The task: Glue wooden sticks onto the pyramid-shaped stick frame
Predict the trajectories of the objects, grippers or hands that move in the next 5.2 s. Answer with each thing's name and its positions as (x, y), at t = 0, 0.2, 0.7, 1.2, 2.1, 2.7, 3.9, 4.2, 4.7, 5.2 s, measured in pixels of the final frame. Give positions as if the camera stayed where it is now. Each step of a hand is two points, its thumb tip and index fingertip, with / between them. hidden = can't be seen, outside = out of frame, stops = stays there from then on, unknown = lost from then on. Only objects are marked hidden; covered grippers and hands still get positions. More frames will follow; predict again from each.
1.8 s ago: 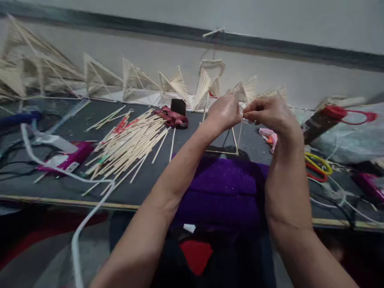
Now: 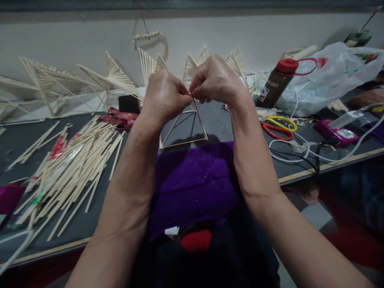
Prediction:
right hand: (197, 95)/(192, 98) (195, 95)/(191, 97) (194, 95)/(191, 97) (192, 96)/(192, 97) (197, 96)/(192, 99) (194, 96)/(191, 96) (189, 100)/(192, 100) stops

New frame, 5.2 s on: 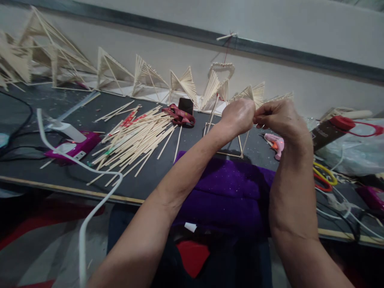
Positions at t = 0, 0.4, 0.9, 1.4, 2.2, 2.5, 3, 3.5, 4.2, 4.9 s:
left hand: (254, 119)/(250, 114) (255, 118)/(249, 114) (250, 117)/(250, 116) (248, 117)/(251, 118) (248, 117)/(250, 116) (247, 118)/(250, 116) (248, 118)/(249, 120) (247, 118)/(247, 120) (248, 92)/(256, 92) (235, 124)/(246, 109)

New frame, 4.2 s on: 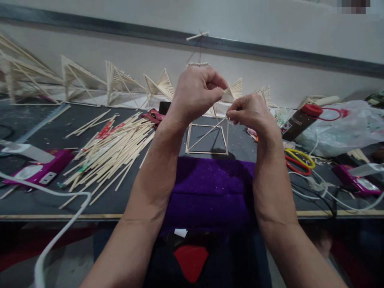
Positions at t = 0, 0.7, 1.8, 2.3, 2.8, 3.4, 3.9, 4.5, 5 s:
left hand: (217, 92)/(225, 91) (213, 124)/(220, 108) (219, 125)/(224, 120) (215, 130)/(219, 123) unknown
right hand: (232, 115)/(228, 117) (230, 115)/(227, 119) (235, 119)/(232, 119) (241, 120)/(239, 121) (270, 90)/(270, 85) (235, 78)/(235, 84) (221, 91)/(224, 94) (217, 94)/(216, 93) (197, 96)/(201, 103)

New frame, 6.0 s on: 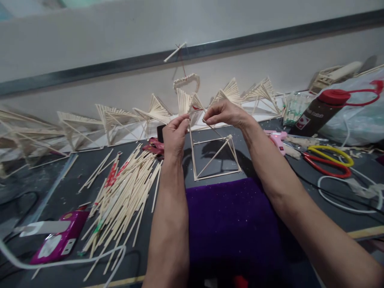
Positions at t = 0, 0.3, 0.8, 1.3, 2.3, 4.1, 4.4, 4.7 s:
pink hot glue gun: (277, 139) (277, 139) (277, 139) (277, 139) (277, 139) (279, 123) (292, 106) (293, 71)
left hand: (190, 120)/(190, 116) (194, 119)/(192, 116) (194, 121)/(193, 117) (196, 124)/(193, 117) (181, 108)/(179, 105) unknown
right hand: (207, 124)/(205, 120) (204, 124)/(205, 122) (199, 125)/(201, 125) (200, 124)/(198, 125) (220, 89)/(222, 91) (282, 130)/(285, 137) (289, 118)/(290, 119) (281, 95)/(275, 89)

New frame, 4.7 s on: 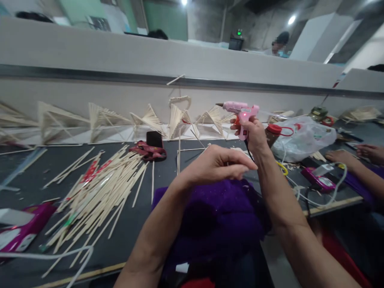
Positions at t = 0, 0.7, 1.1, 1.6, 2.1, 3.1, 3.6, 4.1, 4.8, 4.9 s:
pink hot glue gun: (242, 112) (205, 121) (206, 123) (205, 126) (205, 126) (225, 128) (225, 143) (226, 145) (223, 145) (223, 145)
left hand: (246, 170)/(254, 170) (183, 138)/(181, 130) (184, 140)/(183, 134) stops
right hand: (239, 123)/(237, 119) (207, 119)/(205, 125) (204, 122)/(204, 126) (202, 123)/(203, 130) (202, 125)/(204, 132) (226, 127)/(227, 132) (226, 144)/(227, 145) (234, 147)/(231, 148) (219, 137)/(218, 135) (206, 134)/(205, 131)

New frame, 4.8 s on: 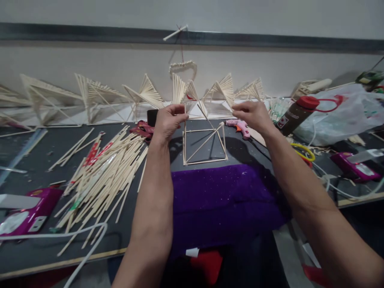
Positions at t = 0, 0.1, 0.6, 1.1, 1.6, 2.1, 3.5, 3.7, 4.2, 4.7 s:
left hand: (189, 118)/(189, 110) (189, 118)/(189, 110) (189, 113)/(188, 107) (188, 111)/(187, 106) (186, 112)/(187, 106) (187, 112)/(188, 107) (191, 109)/(188, 107) (192, 109)/(188, 106) (188, 112)/(188, 107) (188, 113)/(188, 107)
right hand: (234, 115)/(232, 111) (217, 110)/(215, 106) (194, 112)/(195, 109) (191, 113)/(192, 111) stops

